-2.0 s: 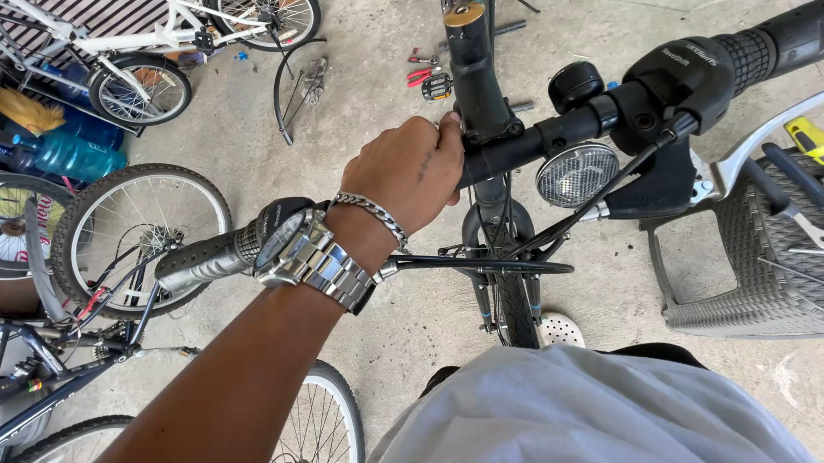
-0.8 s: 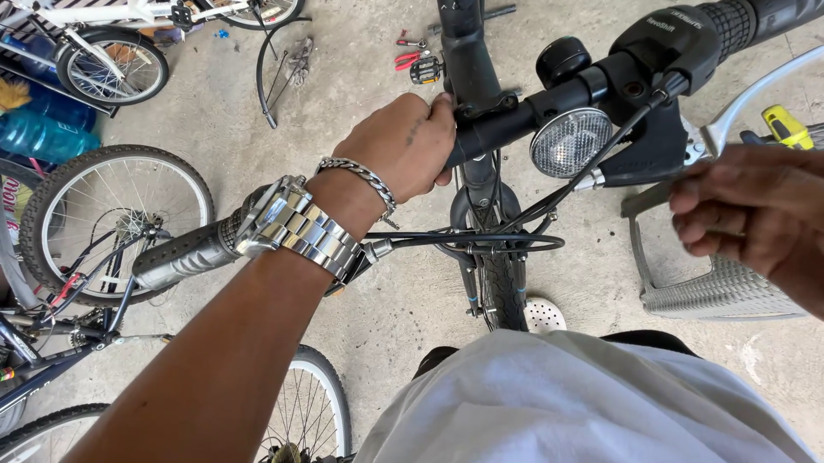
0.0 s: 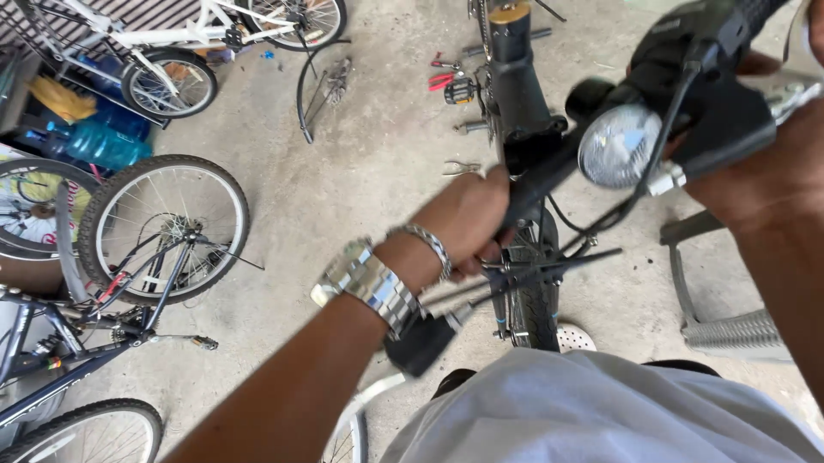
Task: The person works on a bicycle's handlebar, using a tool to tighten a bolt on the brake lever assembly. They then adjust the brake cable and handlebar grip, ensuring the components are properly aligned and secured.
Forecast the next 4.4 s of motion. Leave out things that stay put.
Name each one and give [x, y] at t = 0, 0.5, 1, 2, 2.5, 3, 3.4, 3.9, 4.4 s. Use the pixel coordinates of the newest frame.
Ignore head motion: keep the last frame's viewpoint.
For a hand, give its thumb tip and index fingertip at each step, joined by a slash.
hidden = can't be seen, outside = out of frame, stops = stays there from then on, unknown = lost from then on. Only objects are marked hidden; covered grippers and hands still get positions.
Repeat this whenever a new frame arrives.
black bicycle handlebar with grips and brake levers: [534, 184] [564, 274] [604, 250] [600, 211] [604, 219] [585, 239] [584, 244] [549, 242] [553, 270]
black brake cable with metal end: [605, 221] [606, 281] hidden hidden hidden hidden [619, 269] [601, 273] [592, 289]
left hand: [504, 173]/[507, 241] [567, 229]/[540, 278] [691, 246]/[655, 196] [687, 165]/[667, 139] [687, 166]/[674, 132] [617, 239]/[604, 201] [619, 249]/[587, 220] [591, 238]/[563, 204] [606, 255]/[579, 185]
right hand: [822, 6]/[723, 40] [811, 46]/[695, 99] [781, 48]/[688, 104] [696, 57]/[663, 99] [692, 64]/[673, 97] [700, 74]/[667, 117] [720, 73]/[646, 118] [710, 130]/[656, 169] [660, 268]/[649, 173]

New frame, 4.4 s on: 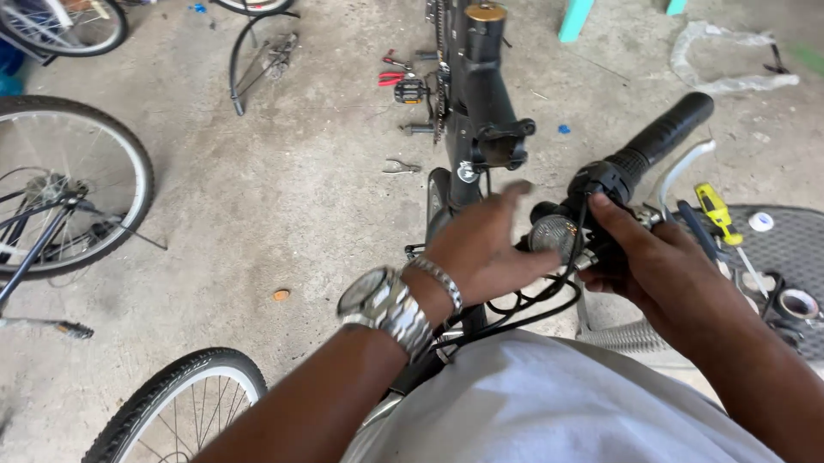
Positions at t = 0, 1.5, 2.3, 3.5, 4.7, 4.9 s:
black bicycle handlebar with grips and brake levers: [502, 273] [505, 267] [522, 256] [498, 254] stops
black brake cable with metal end: [541, 293] [554, 294] [565, 288] stops
left hand: [558, 262]/[537, 195] [536, 161]/[553, 227] [532, 156]/[562, 222] [512, 156]/[541, 207] stops
right hand: [594, 280]/[596, 193] [602, 223]/[588, 247] [612, 213]/[599, 255] [581, 240]/[579, 245] [556, 231]/[556, 249] [557, 230]/[559, 249]

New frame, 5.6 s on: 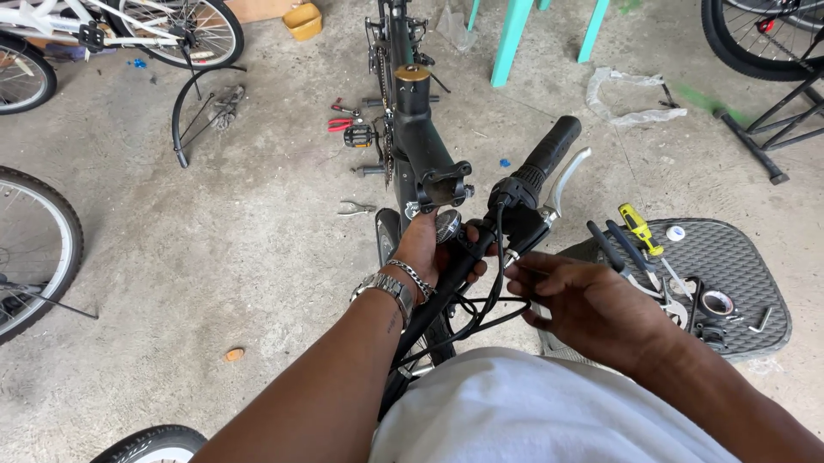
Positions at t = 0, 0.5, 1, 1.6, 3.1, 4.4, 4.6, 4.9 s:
black bicycle handlebar with grips and brake levers: [447, 286] [448, 287] [448, 287] [441, 293] [439, 296] [448, 291] [446, 307] [436, 297]
black brake cable with metal end: [512, 306] [515, 306] [515, 308] [500, 298] [488, 296] [521, 283] [548, 300] [555, 312]
left hand: [449, 193]/[479, 239] [445, 196]/[473, 238] [450, 194]/[478, 238] [453, 197]/[474, 224] [445, 187]/[468, 222] [461, 197]/[478, 227] [455, 206]/[475, 246] [444, 204]/[462, 239]
right hand: [533, 290]/[515, 264] [551, 290]/[524, 267] [518, 268]/[511, 275] [484, 248]/[491, 259] [495, 273]/[477, 265] [557, 238]/[545, 233] [600, 231]/[603, 226] [588, 251]/[585, 247]

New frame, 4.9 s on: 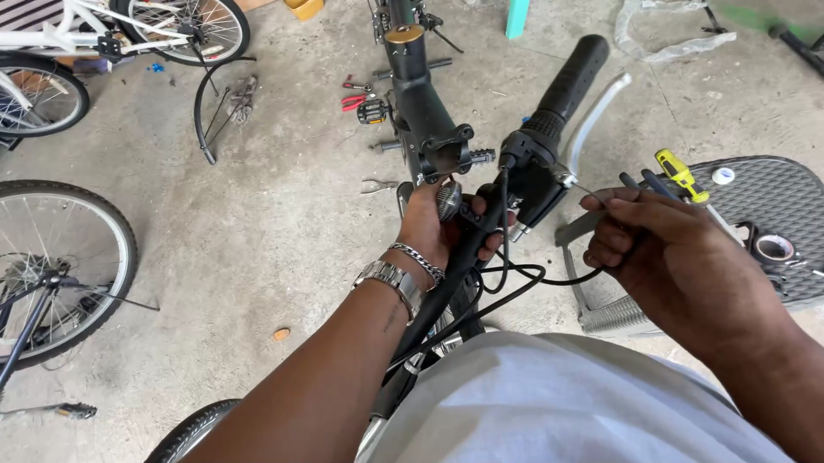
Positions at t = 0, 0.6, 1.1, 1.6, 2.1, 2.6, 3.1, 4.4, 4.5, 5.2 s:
black bicycle handlebar with grips and brake levers: [453, 273] [456, 280] [435, 288] [431, 270] [432, 263] [437, 262] [435, 264] [431, 253] stops
black brake cable with metal end: [575, 280] [582, 283] [563, 274] [541, 277] [543, 279] [546, 283] [522, 291] [505, 285] [506, 286] [494, 267]
left hand: [454, 176]/[474, 211] [453, 174]/[465, 194] [542, 107]/[487, 151] [533, 145]/[503, 129] [542, 129]/[504, 147] [540, 127]/[505, 144] [542, 126]/[505, 141] [606, 90]/[543, 123] [605, 84]/[545, 125] [595, 82]/[541, 121]
right hand: [610, 212]/[606, 208] [598, 206]/[601, 206] [550, 204]/[548, 196] [510, 209]/[508, 201] [511, 206]/[513, 199] [528, 206]/[515, 216] [509, 219]/[502, 222] [483, 214]/[458, 211] [487, 215]/[466, 205] [487, 192]/[466, 185]

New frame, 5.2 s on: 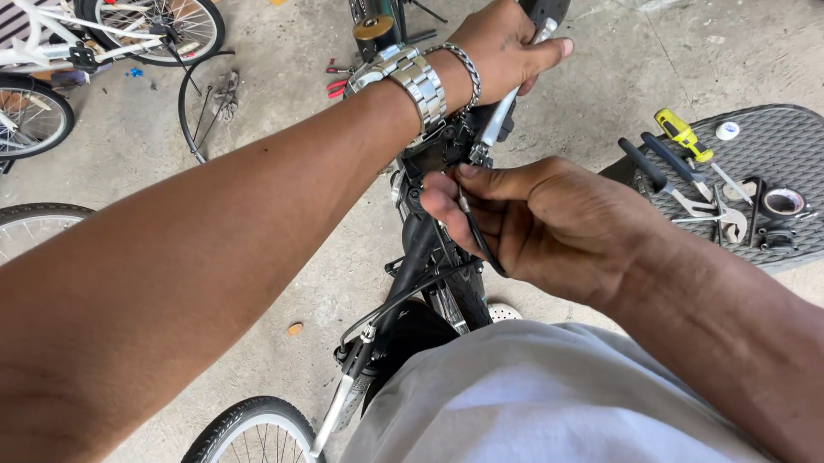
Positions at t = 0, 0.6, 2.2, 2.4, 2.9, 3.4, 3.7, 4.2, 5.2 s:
black bicycle handlebar with grips and brake levers: [421, 244] [420, 243] [445, 226] [451, 225] [458, 279] [449, 293] [439, 294] [430, 311] [424, 294]
black brake cable with metal end: [487, 252] [499, 264] [519, 284] [519, 284] [519, 284] [519, 284] [519, 284] hidden hidden
left hand: [573, 47]/[519, 96] [571, 50]/[519, 99] [624, 49]/[565, 94] [642, 77]/[597, 83] [407, 14]/[424, 53] [345, 433]/[317, 400] [315, 386]/[300, 365] [306, 379]/[316, 366] [180, 387]/[240, 363]
right hand: [463, 184]/[442, 178] [475, 176]/[461, 177] outside/[813, 183] [576, 160]/[562, 152] [575, 161]/[577, 169] [595, 188]/[588, 224] [618, 229]/[678, 289] [419, 410]/[397, 374] [355, 339]/[367, 343]

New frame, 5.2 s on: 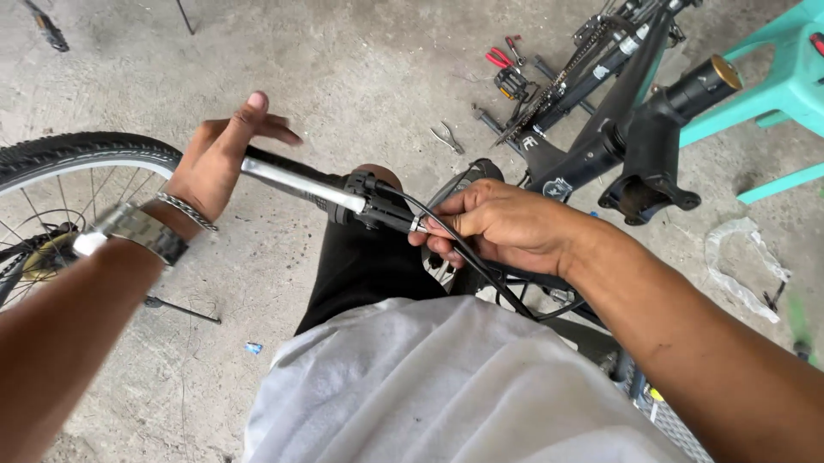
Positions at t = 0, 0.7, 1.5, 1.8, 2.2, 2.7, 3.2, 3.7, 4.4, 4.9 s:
black bicycle handlebar with grips and brake levers: [502, 260] [484, 254] [481, 243] [475, 240] [470, 240] [473, 240] [477, 241] [477, 248] [471, 232] [478, 230]
left hand: [266, 90]/[302, 132] [243, 165]/[258, 195] [230, 174]/[249, 206] [225, 174]/[246, 204] [228, 176]/[248, 204] [226, 174]/[245, 198] [225, 175]/[245, 201] [230, 177]/[247, 198] [221, 181]/[242, 205] [216, 181]/[233, 204]
right hand: [422, 226]/[424, 240] [387, 243]/[395, 250] [378, 239]/[380, 234] [369, 230]/[372, 228] [363, 227]/[371, 244] [380, 237]/[385, 258] [372, 229]/[382, 250] [370, 238]/[376, 256] [364, 219]/[361, 240] [378, 236]/[378, 225]

